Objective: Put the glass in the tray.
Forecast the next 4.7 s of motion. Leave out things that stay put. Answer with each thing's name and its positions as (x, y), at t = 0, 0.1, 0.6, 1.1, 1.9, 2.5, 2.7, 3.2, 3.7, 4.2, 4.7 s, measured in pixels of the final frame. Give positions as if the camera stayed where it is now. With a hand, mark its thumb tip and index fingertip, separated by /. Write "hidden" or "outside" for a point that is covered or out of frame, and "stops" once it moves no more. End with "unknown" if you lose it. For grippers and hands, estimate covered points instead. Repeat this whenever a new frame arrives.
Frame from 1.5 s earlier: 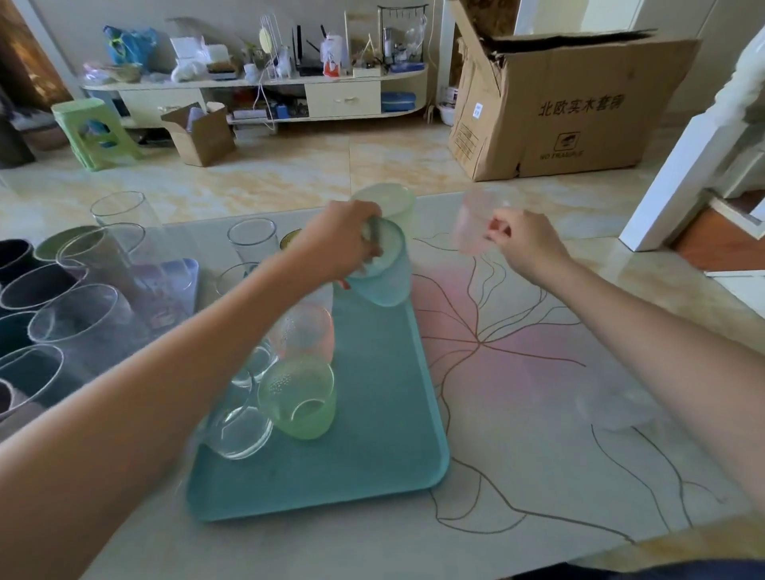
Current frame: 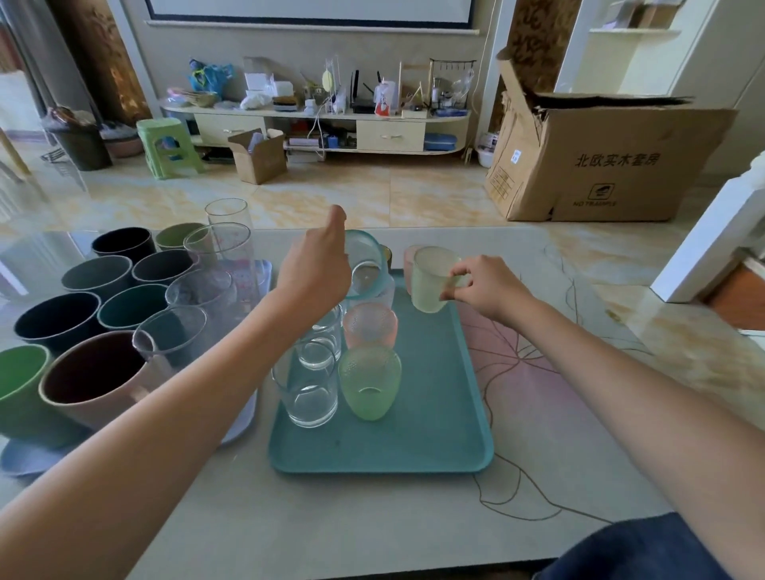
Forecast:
pink textured glass: (411, 265) (411, 265) (411, 265) (411, 265) (411, 265) (411, 265) (411, 265) (411, 265) (411, 265) (449, 267) (500, 265)
pale green textured glass: (433, 279) (429, 285) (423, 299) (424, 296) (426, 291) (426, 291) (426, 291) (426, 291) (426, 291) (450, 294) (497, 293)
blue textured glass: (362, 265) (354, 269) (353, 282) (438, 299) (432, 343) (426, 335) (426, 335) (426, 335) (426, 335) (449, 336) (495, 333)
frosted clear glass: (660, 401) (660, 401) (660, 401) hidden hidden (629, 389) (542, 360) (430, 380) (448, 381) (470, 387) (514, 386)
short clear glass: (307, 386) (307, 386) (307, 386) (307, 386) (307, 386) (307, 386) (307, 386) (307, 386) (307, 386) (330, 378) (372, 361)
teal tray: (382, 371) (382, 371) (382, 371) (382, 371) (382, 371) (382, 371) (382, 371) (382, 371) (379, 371) (404, 370) (440, 363)
left hand: (336, 251)/(345, 218) (321, 259)/(329, 227) (315, 277)/(328, 243) (393, 291)/(407, 276) (397, 325)/(424, 325) (593, 437)/(622, 410) (523, 401)/(528, 383) (409, 424)/(422, 408) (271, 454)/(279, 428) (285, 438)/(293, 386) (327, 356)/(333, 341)
right hand: (437, 294)/(446, 279) (432, 303)/(440, 288) (424, 315)/(430, 299) (435, 334)/(435, 274) (471, 370)/(462, 314) (617, 422)/(610, 357) (531, 393)/(525, 326) (417, 407)/(414, 339) (482, 377)/(496, 404) (502, 413)/(509, 428) (553, 342)/(562, 388)

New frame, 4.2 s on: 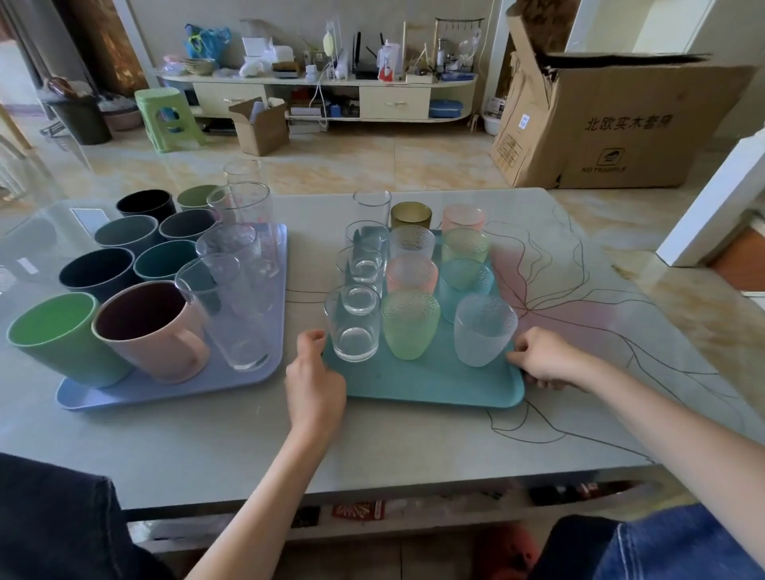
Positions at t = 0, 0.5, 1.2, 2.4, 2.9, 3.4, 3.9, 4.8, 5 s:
pink textured glass: (463, 220) (511, 218) (509, 221) (500, 220) (500, 217) stops
pale green textured glass: (464, 246) (509, 246) (510, 256) (505, 255) (504, 249) (505, 250) (504, 242) stops
blue textured glass: (464, 283) (506, 282) (506, 282) (506, 284) (505, 280) (507, 283) (505, 271) stops
frosted clear glass: (483, 330) (524, 329) (524, 329) (533, 352) (525, 351) (522, 359) (510, 340) (508, 320) (509, 319)
short clear glass: (353, 323) (390, 309) (390, 309) (381, 317) (380, 326) (379, 334) (389, 323) (395, 301) (394, 302)
teal tray: (421, 317) (454, 310) stops
left hand: (313, 376)/(318, 332) (348, 306)/(352, 293) (379, 203)/(394, 207) (406, 202)/(418, 215) (393, 210)/(416, 216) (389, 213)/(404, 217) (352, 253)/(371, 257) (356, 293)/(381, 276) (356, 292)/(380, 276)
right hand: (512, 355)/(518, 367) (561, 289)/(568, 332) (566, 212)/(538, 215) (544, 208)/(516, 209) (556, 204)/(516, 220) (566, 216)/(523, 226) (603, 266)/(563, 265) (538, 328)/(549, 318) (540, 327)/(548, 317)

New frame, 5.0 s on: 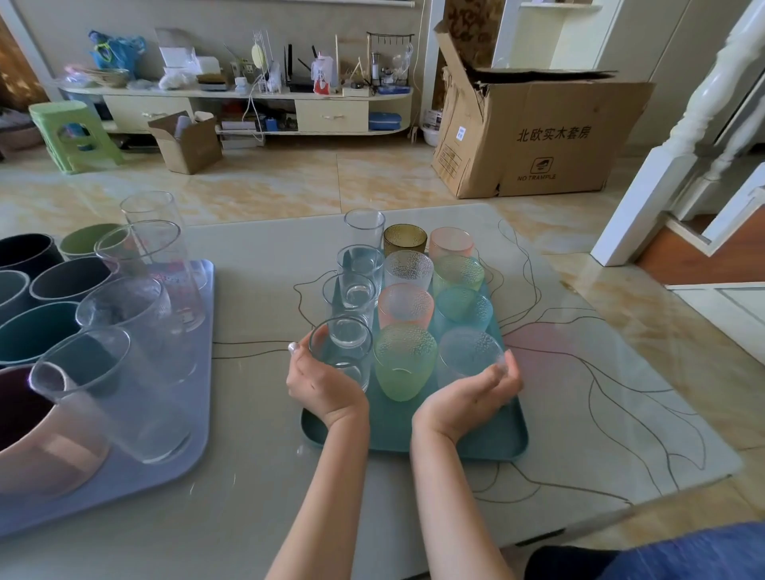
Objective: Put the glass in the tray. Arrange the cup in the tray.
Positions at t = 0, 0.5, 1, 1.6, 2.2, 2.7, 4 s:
pink textured glass: (451, 244) (451, 244) (451, 244) (449, 243) (440, 232) stops
pale green textured glass: (457, 274) (457, 274) (457, 274) (458, 272) (457, 259) stops
blue textured glass: (461, 310) (461, 310) (461, 310) (465, 307) (475, 291) stops
frosted clear glass: (469, 355) (468, 352) (468, 354) (472, 358) (495, 339) stops
short clear glass: (342, 350) (341, 349) (342, 350) (350, 357) (382, 351) (391, 351) (391, 351)
teal tray: (410, 352) (410, 352) (410, 352) (420, 349) (440, 336) stops
lavender tray: (90, 389) (90, 389) (90, 389) (90, 389) (90, 389) (90, 389) (212, 388)
light green plastic cup: hidden hidden hidden outside outside outside (13, 435)
tall clear glass: (114, 395) (114, 395) (114, 395) (114, 395) (114, 395) hidden (229, 394)
left hand: (295, 349)/(323, 325) (294, 350)/(324, 327) (292, 352)/(324, 328) (304, 402)/(306, 357) (346, 404)/(337, 360) (105, 335)/(101, 299) (11, 447)/(2, 440)
right hand: (503, 370)/(510, 353) (505, 364)/(516, 351) (505, 363)/(512, 349) (526, 419)/(525, 378) (555, 379)/(552, 343) (295, 355)/(274, 347) (243, 393)/(269, 396)

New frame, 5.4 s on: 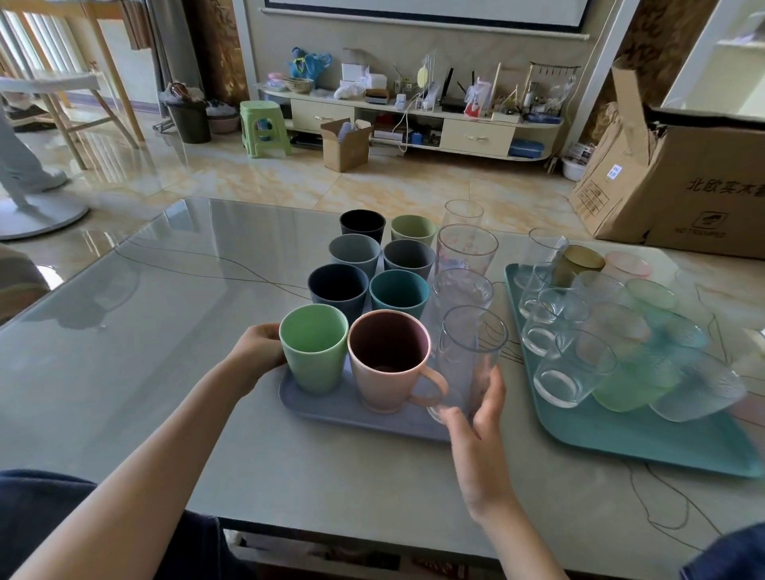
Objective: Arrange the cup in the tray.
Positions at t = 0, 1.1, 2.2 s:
tall clear glass: (464, 362) (463, 344) (463, 354)
left hand: (302, 352)/(305, 341) (302, 355)/(306, 341) (301, 319)/(305, 315)
right hand: (435, 396)/(486, 349) (450, 372)/(483, 336) (489, 350)/(509, 306)

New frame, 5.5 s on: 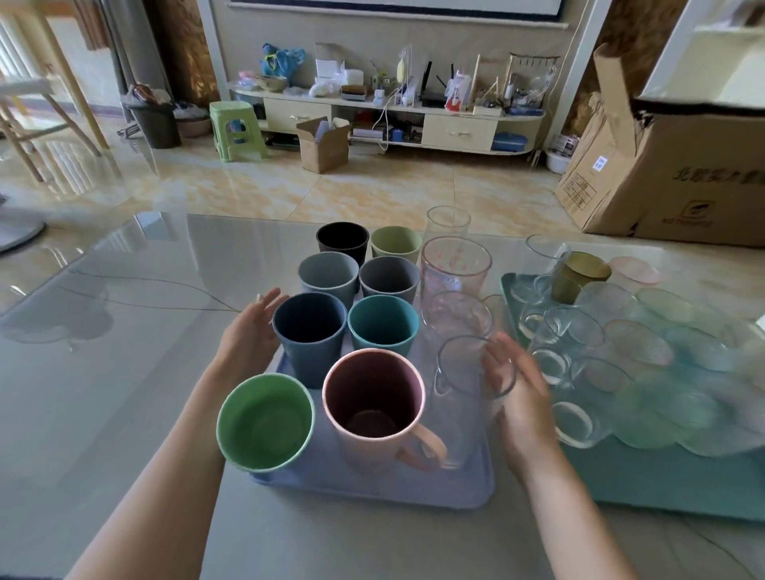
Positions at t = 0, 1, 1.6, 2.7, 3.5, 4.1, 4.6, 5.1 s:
light green plastic cup: (267, 425) outside (268, 450) (289, 395) (299, 410) (297, 407) (295, 411) (292, 415)
tall clear glass: (466, 399) (469, 425) (469, 425) (466, 411) (477, 411) stops
left hand: (275, 304)/(288, 293) (315, 465)/(324, 428) (291, 395)/(301, 398) (264, 395)/(266, 399) (290, 385)/(255, 373) (259, 384)/(251, 373) (259, 393)/(251, 382) (280, 391)/(249, 388)
right hand: (490, 362)/(491, 334) outside/(334, 572) (226, 500)/(249, 403) (490, 455)/(498, 458) (445, 452)/(477, 387) (446, 451)/(476, 387) (444, 451)/(475, 388) (464, 455)/(477, 387)

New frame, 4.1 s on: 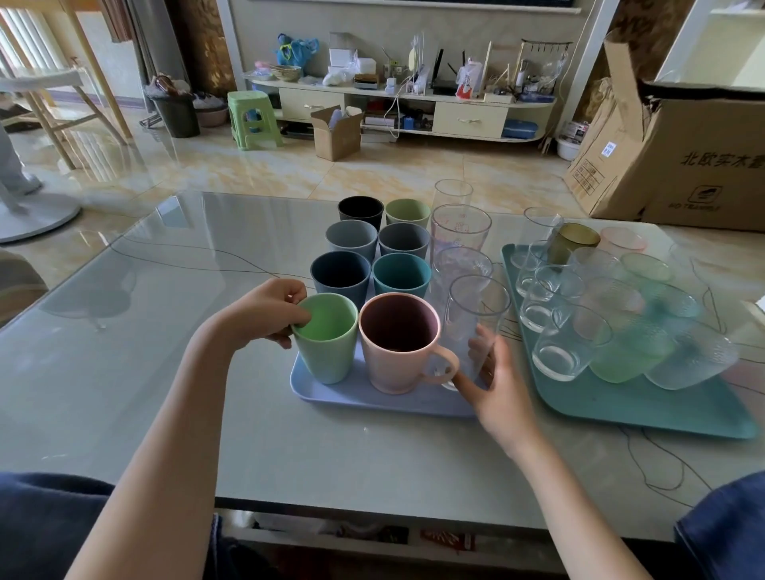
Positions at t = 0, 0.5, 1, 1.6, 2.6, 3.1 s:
left hand: (296, 318)/(292, 305) (296, 325)/(292, 312) (314, 321)/(291, 316) (299, 320)/(291, 308) (296, 341)/(312, 322) (295, 345)/(304, 343)
right hand: (446, 372)/(472, 324) (445, 371)/(472, 325) (461, 376)/(473, 325) (459, 373)/(474, 325) (485, 392)/(490, 367) (490, 391)/(490, 382)

